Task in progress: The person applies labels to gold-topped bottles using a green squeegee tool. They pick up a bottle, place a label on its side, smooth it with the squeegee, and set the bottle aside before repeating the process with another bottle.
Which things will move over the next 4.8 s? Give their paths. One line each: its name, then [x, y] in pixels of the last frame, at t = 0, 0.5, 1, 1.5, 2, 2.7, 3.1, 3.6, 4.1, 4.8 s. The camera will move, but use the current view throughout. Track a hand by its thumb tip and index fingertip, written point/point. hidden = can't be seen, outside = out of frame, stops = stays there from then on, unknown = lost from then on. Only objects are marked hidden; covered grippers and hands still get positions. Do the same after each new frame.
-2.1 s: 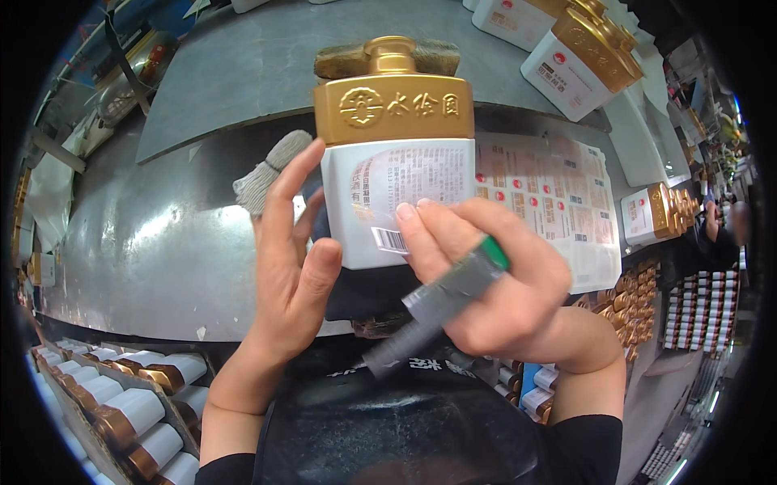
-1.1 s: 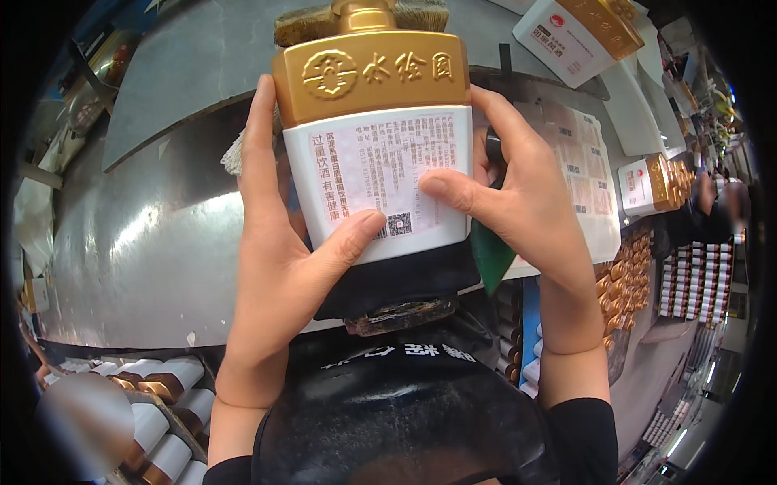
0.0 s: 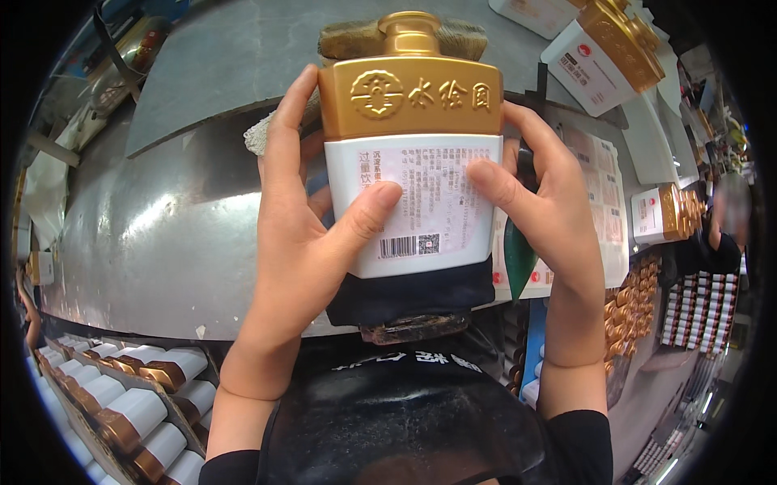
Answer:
green squeegee with metal blade: [517, 246] [517, 251] [519, 254] [586, 160] [405, 259] [466, 300] [368, 164] [514, 167] [573, 274] [577, 279]
left hand: [390, 184]/[313, 84] [408, 226]/[317, 89] [393, 215]/[318, 93] [408, 255]/[323, 108] [325, 225]/[302, 140] [289, 204]/[310, 157] [284, 206]/[304, 154] [335, 236]/[308, 153] [391, 277]/[365, 176] [232, 205]/[221, 159]
right hand: [463, 171]/[482, 115] [461, 195]/[481, 117] [463, 195]/[480, 119] [574, 120]/[547, 101] [428, 250]/[394, 253] [502, 262]/[487, 259] [396, 249]/[353, 232] [506, 239]/[497, 226] [574, 212]/[536, 190] [572, 247]/[571, 228]

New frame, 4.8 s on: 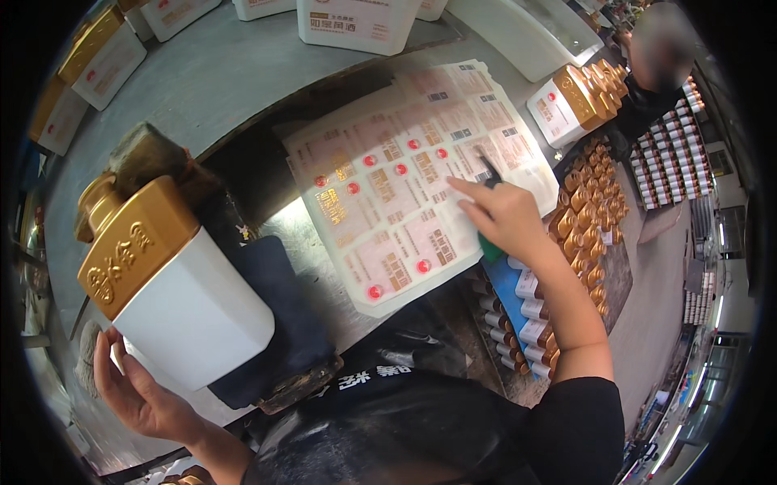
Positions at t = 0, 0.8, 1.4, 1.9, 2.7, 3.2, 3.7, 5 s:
white bottle with gold top: [174, 285] [174, 285] [174, 285] [173, 283] [181, 276] [180, 274] [173, 279] [181, 266]
green squeegee with metal blade: [489, 236] [519, 253] [304, 371] [306, 343] [311, 337] [313, 337] [349, 442] [348, 443]
front label with red logo: [467, 222] [475, 228] [185, 304] [191, 319] [203, 315] [199, 308] [184, 317] [198, 304]
left hand: [124, 359]/[100, 334] [115, 376]/[90, 349] [171, 386]/[145, 344] [160, 318]/[91, 255] [165, 315]/[88, 259] [178, 342]/[96, 259] [142, 346]/[101, 294] [194, 338]/[203, 298]
right hand: [468, 205]/[456, 185] [493, 251]/[484, 239] [255, 330]/[213, 321] [234, 307]/[218, 204] [230, 303]/[232, 188] [231, 295]/[226, 198] [318, 382]/[275, 377] [298, 389]/[268, 383]

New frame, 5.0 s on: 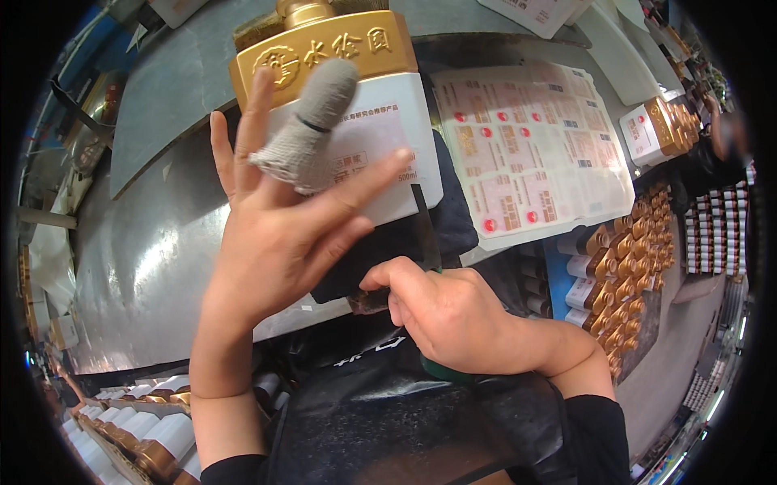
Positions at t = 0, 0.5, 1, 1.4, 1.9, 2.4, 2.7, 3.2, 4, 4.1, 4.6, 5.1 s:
green squeegee with metal blade: [446, 366] [446, 367] [448, 367] [449, 368] [450, 367] [452, 369] [454, 370] [463, 375] [477, 252] [481, 251] [467, 372] [436, 368]
left hand: [326, 195]/[370, 148] [312, 193]/[330, 132] [344, 195]/[404, 159] [339, 185]/[398, 147] [264, 171]/[237, 97] [261, 178]/[232, 105] [264, 177]/[235, 103] [271, 171]/[232, 93] [327, 182]/[247, 96] [323, 175]/[247, 96] [239, 228]/[197, 173] [259, 220]/[230, 165]
right hand: [405, 295]/[379, 278] [407, 295]/[381, 280] [405, 295]/[381, 282] [405, 295]/[380, 281] [412, 293]/[384, 279] [411, 289]/[384, 277] [412, 288]/[384, 275] [415, 296]/[392, 290] [409, 165]/[445, 159] [427, 158]/[452, 163] [423, 302]/[402, 311] [412, 284]/[382, 270]

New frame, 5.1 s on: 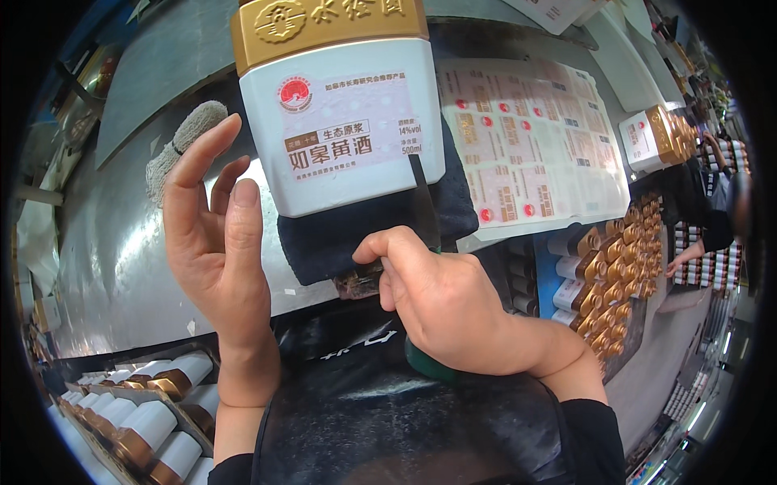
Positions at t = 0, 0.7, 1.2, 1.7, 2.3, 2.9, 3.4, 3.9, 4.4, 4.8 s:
green squeegee with metal blade: [429, 360] [423, 364] [428, 367] [434, 368] [491, 343] [490, 240] [514, 189] [488, 194] [488, 200] [496, 211]
front label with red logo: [347, 125] [347, 125] [347, 125] [347, 125] [347, 125] [355, 135] [364, 132] [365, 138] [355, 140] [358, 135]
right hand: [405, 269]/[375, 252] [387, 263]/[362, 259] [387, 262]/[365, 259] [390, 262]/[366, 260] [453, 259]/[431, 251] [418, 163]/[456, 152] [451, 96]/[462, 100] [401, 115]/[456, 103] [406, 142]/[452, 103] [409, 145]/[455, 102]

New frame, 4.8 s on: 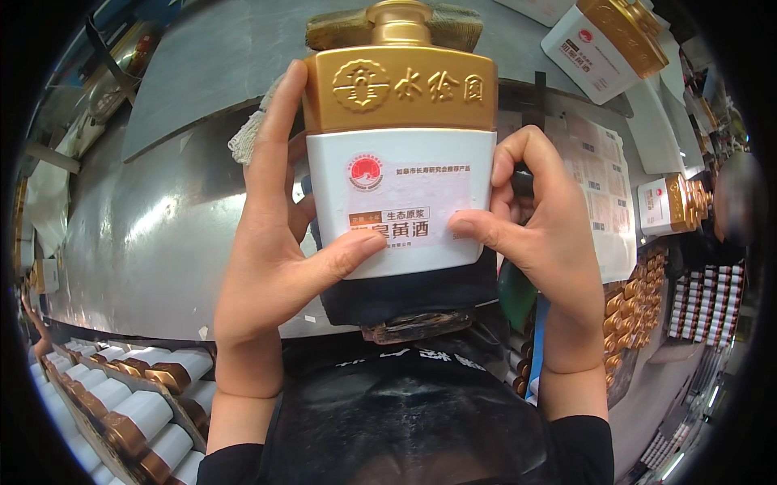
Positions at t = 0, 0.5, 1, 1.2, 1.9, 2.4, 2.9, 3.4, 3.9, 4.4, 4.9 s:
white bottle with gold top: [399, 152] [398, 151] [400, 147] [398, 148] [402, 151] [402, 151] [402, 151] [402, 151] [363, 163] [391, 157] [375, 151]
green squeegee with metal blade: [517, 291] [532, 294] [616, 178] [596, 190] [410, 314] [498, 218] [377, 355] [448, 313] [583, 279] [577, 329] [592, 317]
small neck label: hidden hidden hidden hidden hidden hidden hidden hidden hidden [589, 289] [602, 273]
left hand: [394, 238]/[296, 79] [368, 237]/[285, 86] [384, 252]/[310, 98] [377, 242]/[306, 100] [274, 204]/[290, 140] [276, 204]/[295, 146] [245, 218]/[257, 165] [223, 197]/[241, 147] [175, 138]/[182, 107] [185, 101]/[191, 62] [171, 136]/[180, 95]
right hand: [452, 216]/[501, 184] [482, 198]/[495, 192] [628, 142]/[601, 139] [604, 186]/[600, 130] [462, 301]/[431, 302] [518, 248]/[509, 244] [352, 305]/[323, 314] [436, 309]/[437, 305] [585, 243]/[585, 226] [586, 293]/[587, 295] [602, 273]/[605, 275]

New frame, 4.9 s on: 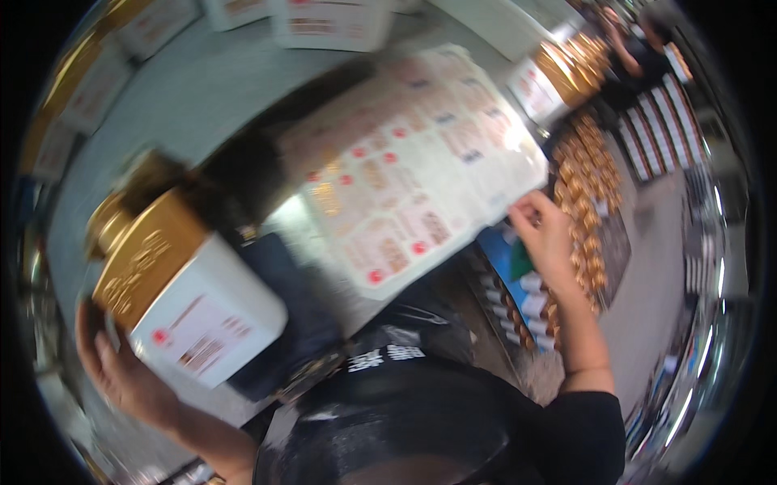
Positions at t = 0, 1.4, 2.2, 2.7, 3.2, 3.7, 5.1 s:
white bottle with gold top: [188, 291] [226, 281] [182, 280] [192, 283] [199, 272] [207, 308] hidden
green squeegee with metal blade: [521, 257] [238, 221] [362, 224] [432, 255] [465, 248] [491, 261] hidden
small neck label: [510, 210] [159, 215] [152, 216] hidden hidden hidden hidden
left hand: [97, 336]/[83, 303] [151, 237]/[138, 205] [133, 272]/[130, 236] [181, 246]/[173, 189] [144, 256]/[143, 215] [137, 224]/[136, 251] unknown
right hand: [511, 209]/[516, 209] [165, 208]/[190, 192] [283, 175]/[306, 164] [366, 210]/[381, 202] [418, 206]/[426, 205] [452, 221]/[457, 221] [360, 229]/[371, 227]

